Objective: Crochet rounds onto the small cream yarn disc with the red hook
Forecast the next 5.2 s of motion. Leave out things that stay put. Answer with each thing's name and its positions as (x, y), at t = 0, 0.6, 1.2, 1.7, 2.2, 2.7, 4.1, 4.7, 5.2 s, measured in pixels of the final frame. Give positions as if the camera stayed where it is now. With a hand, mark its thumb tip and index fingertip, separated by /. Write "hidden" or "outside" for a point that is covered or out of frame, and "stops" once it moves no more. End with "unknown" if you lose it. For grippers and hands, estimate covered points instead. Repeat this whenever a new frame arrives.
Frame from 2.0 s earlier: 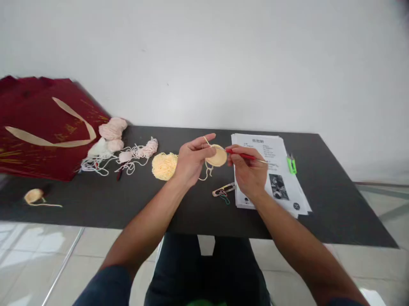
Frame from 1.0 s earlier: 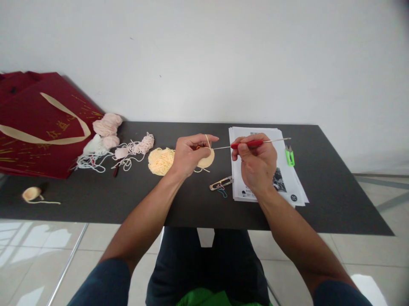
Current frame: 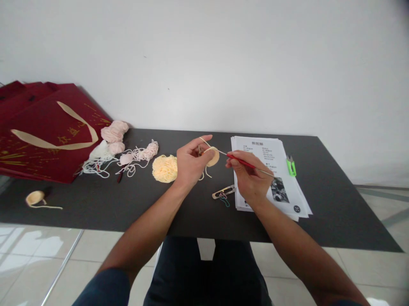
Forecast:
red crochet hook: (243, 162) (240, 157) (236, 166) (235, 173) (247, 154) (250, 166) (233, 170) (244, 152) (248, 154)
left hand: (216, 151)/(212, 137) (216, 149)/(208, 134) (208, 146)/(202, 134) (213, 148)/(206, 134) (218, 152)/(214, 135) (213, 155)/(214, 138) (217, 148)/(211, 136) (221, 155)/(218, 141) (215, 156)/(217, 141)
right hand: (231, 161)/(233, 157) (235, 154)/(235, 152) (228, 165)/(225, 157) (223, 170)/(222, 161) (237, 153)/(240, 152) (237, 161)/(239, 162) (222, 168)/(222, 160) (239, 152)/(242, 151) (241, 154)/(245, 152)

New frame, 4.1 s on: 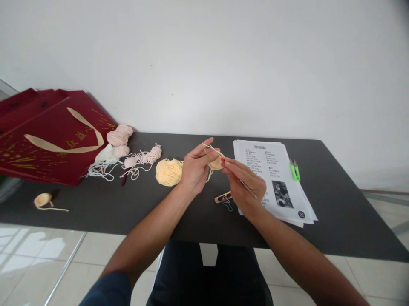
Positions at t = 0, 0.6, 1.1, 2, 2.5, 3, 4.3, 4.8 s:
red crochet hook: (236, 175) (247, 157) (251, 159) (239, 156) (239, 157) (245, 159) (236, 174) (243, 167)
left hand: (220, 152)/(214, 140) (224, 160)/(221, 146) (218, 161)/(220, 145) (224, 161)/(223, 149) (219, 159)/(218, 143) (220, 160)/(218, 145) (215, 153)/(208, 143) (219, 156)/(217, 144)
right hand: (225, 173)/(225, 165) (242, 157)/(245, 156) (244, 158)/(248, 157) (238, 155)/(239, 155) (238, 155)/(238, 155) (241, 157)/(244, 157) (228, 174)/(226, 168) (233, 164)/(234, 161)

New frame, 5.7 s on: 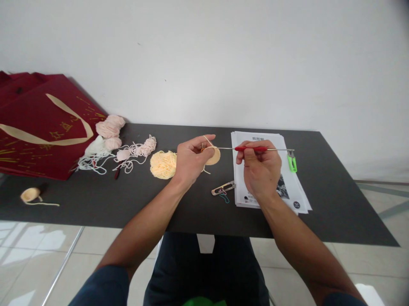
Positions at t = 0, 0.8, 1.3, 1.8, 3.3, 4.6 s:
red crochet hook: (252, 149) (247, 147) (239, 147) (240, 150) (249, 147) (239, 149)
left hand: (216, 149)/(215, 136) (217, 149)/(214, 133) (220, 149)/(219, 145) (217, 148)/(218, 140) (214, 151)/(217, 138) (222, 152)/(220, 137)
right hand: (245, 146)/(249, 148) (242, 146)/(247, 146) (238, 144)/(239, 144) (236, 146)/(238, 147) (248, 145)/(250, 145) (233, 147)/(238, 148)

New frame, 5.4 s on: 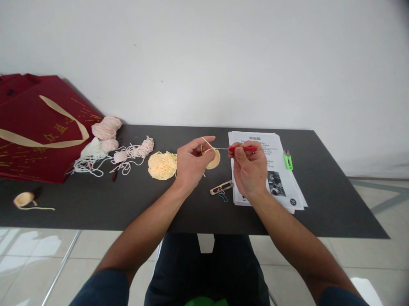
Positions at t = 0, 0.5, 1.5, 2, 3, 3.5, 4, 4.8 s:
red crochet hook: (243, 149) (250, 150) (249, 156) (238, 168) (246, 152) (250, 153) (241, 146) (237, 149)
left hand: (216, 152)/(214, 139) (216, 152)/(212, 133) (214, 150)/(208, 136) (209, 145)/(203, 135) (217, 150)/(213, 135) (211, 151)/(214, 146) (217, 151)/(216, 143) (216, 149)/(212, 134)
right hand: (237, 147)/(245, 147) (240, 147)/(248, 148) (235, 152)/(243, 153) (225, 164)/(224, 162) (233, 150)/(241, 149) (237, 151)/(245, 150) (236, 143)/(238, 144) (232, 146)/(235, 144)

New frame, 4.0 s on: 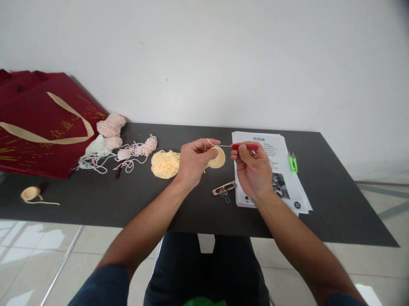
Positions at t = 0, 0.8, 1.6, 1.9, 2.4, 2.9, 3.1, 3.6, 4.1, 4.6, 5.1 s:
red crochet hook: (245, 147) (242, 149) (241, 151) (244, 146) (253, 146) (255, 147) (253, 147) (240, 149) (244, 148) (254, 153) (249, 157)
small cream crocheted disc: (217, 157) (213, 158) (212, 155) (214, 157) (213, 159) (208, 162) (208, 162) (216, 158) stops
left hand: (221, 151)/(220, 143) (220, 149)/(216, 134) (220, 147)/(216, 132) (222, 150)/(217, 134) (222, 153)/(219, 135) (216, 159)/(223, 146) (215, 159)/(222, 149) (225, 154)/(223, 141) (220, 154)/(219, 136) (218, 151)/(217, 138) (217, 147)/(212, 136)
right hand: (240, 144)/(243, 145) (237, 147)/(239, 144) (237, 149)/(235, 147) (247, 142)/(239, 145) (253, 144)/(251, 146) (255, 146)/(253, 147) (252, 144)/(250, 147) (241, 144)/(239, 148) (244, 144)/(242, 148) (254, 148)/(251, 151) (242, 153)/(244, 153)

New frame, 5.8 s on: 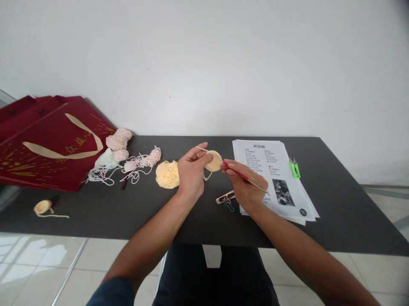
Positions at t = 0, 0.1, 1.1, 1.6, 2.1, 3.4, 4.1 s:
red crochet hook: (238, 173) (238, 173) (249, 164) (251, 159) (244, 158) (238, 176) (243, 157)
small cream crocheted disc: (214, 161) (214, 162) (211, 163) (213, 167) (219, 168) (213, 164) (214, 166)
left hand: (215, 154)/(207, 144) (216, 155)/(208, 144) (213, 158)/(216, 156) (217, 161)/(217, 150) (225, 161)/(223, 155) (219, 156)/(212, 143) (221, 159)/(216, 143)
right hand: (227, 171)/(227, 166) (225, 171)/(226, 166) (240, 161)/(243, 161) (247, 156)/(249, 158) (245, 154)/(244, 157) (225, 173)/(225, 167) (240, 156)/(241, 156)

